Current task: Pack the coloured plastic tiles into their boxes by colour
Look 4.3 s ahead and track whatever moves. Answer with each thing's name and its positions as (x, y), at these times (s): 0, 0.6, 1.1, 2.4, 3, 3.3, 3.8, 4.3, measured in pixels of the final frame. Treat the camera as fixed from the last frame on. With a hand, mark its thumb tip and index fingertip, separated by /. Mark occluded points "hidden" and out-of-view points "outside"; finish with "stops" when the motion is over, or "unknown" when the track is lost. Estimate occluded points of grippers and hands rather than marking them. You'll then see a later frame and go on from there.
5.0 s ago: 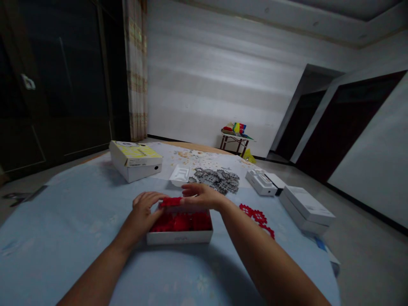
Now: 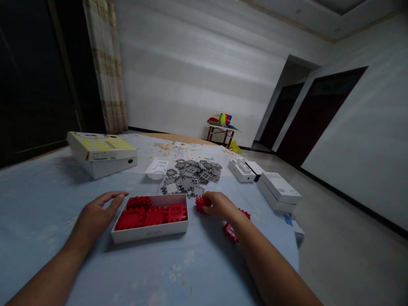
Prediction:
stack of red plastic tiles: (203, 203) (203, 205) (164, 197) hidden hidden hidden hidden hidden
stack of red plastic tiles: hidden hidden hidden (243, 217) (233, 202) (224, 206) (234, 222) (226, 215)
left hand: (125, 196)/(126, 196) (124, 196)/(126, 196) (123, 198)/(126, 199) (139, 202)/(135, 200) stops
right hand: (205, 209)/(202, 201) (206, 207)/(205, 203) (168, 199)/(166, 193) (220, 202)/(218, 194) (229, 205)/(231, 196) (218, 210)/(223, 199) (231, 227)/(228, 207) (224, 227)/(220, 205)

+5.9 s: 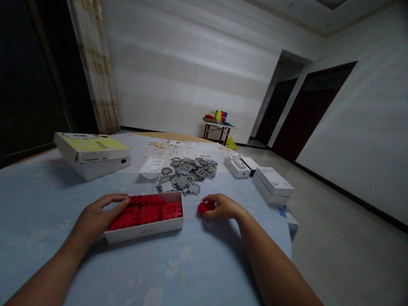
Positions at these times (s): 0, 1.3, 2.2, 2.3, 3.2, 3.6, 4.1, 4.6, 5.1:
stack of red plastic tiles: (205, 207) (210, 197) (203, 208) (205, 202) (206, 200) (206, 199) (203, 199) (169, 193) (171, 198)
right hand: (206, 217)/(203, 203) (206, 202)/(208, 201) (202, 217)/(203, 207) (205, 209)/(204, 205) (208, 205)/(206, 198) (208, 204)/(204, 196) (206, 201)/(204, 197) (176, 194)/(172, 190) (172, 200)/(169, 192)

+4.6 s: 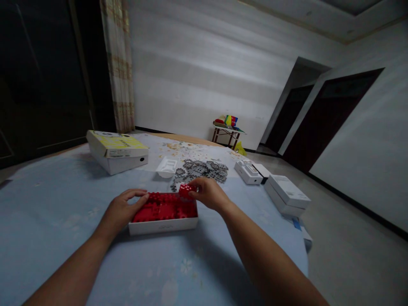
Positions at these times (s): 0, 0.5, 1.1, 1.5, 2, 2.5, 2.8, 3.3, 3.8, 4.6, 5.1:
white moulded plastic insert: (168, 167) (168, 167) (168, 167) (168, 167) (165, 167) (196, 165) (216, 176) (217, 194) (219, 193) (171, 201) (171, 197)
left hand: (150, 196)/(148, 196) (150, 196)/(148, 196) (151, 197)/(149, 198) (130, 188)/(135, 190) (129, 190)/(134, 194) (131, 190)/(136, 195) (135, 191)/(138, 196) (134, 192)/(137, 197) (135, 192)/(139, 197) (138, 192)/(142, 196) (139, 192)/(143, 195)
right hand: (192, 194)/(188, 189) (188, 199)/(185, 191) (190, 196)/(185, 196) (190, 182)/(187, 181) (169, 183)/(168, 181) (205, 168)/(202, 164) (237, 179)/(238, 174) (238, 196)/(237, 190) (228, 196)/(228, 184) (183, 205)/(187, 188) (184, 202)/(188, 187)

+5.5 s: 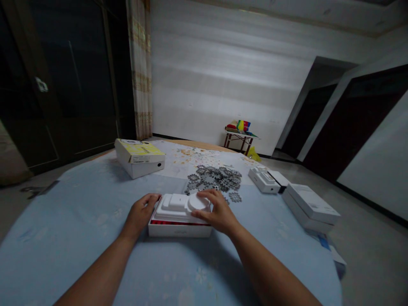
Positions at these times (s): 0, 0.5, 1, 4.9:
white rectangular tile box: (180, 226) (180, 226) (180, 229) (277, 213)
white moulded plastic insert: (182, 207) (183, 209) (182, 210) (282, 199)
left hand: (159, 195)/(162, 198) (163, 197)/(164, 196) (164, 199)/(164, 197) (144, 157)/(140, 161)
right hand: (193, 215)/(197, 196) (194, 218)/(196, 197) (194, 219)/(196, 199) (223, 214)/(219, 203)

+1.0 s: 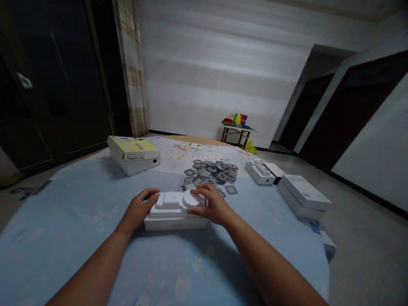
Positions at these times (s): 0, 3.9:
white rectangular tile box: (176, 223) (272, 204)
white moulded plastic insert: (177, 204) (276, 190)
left hand: (159, 194)/(160, 192) (138, 153)/(134, 158)
right hand: (189, 213)/(191, 193) (219, 207)/(214, 196)

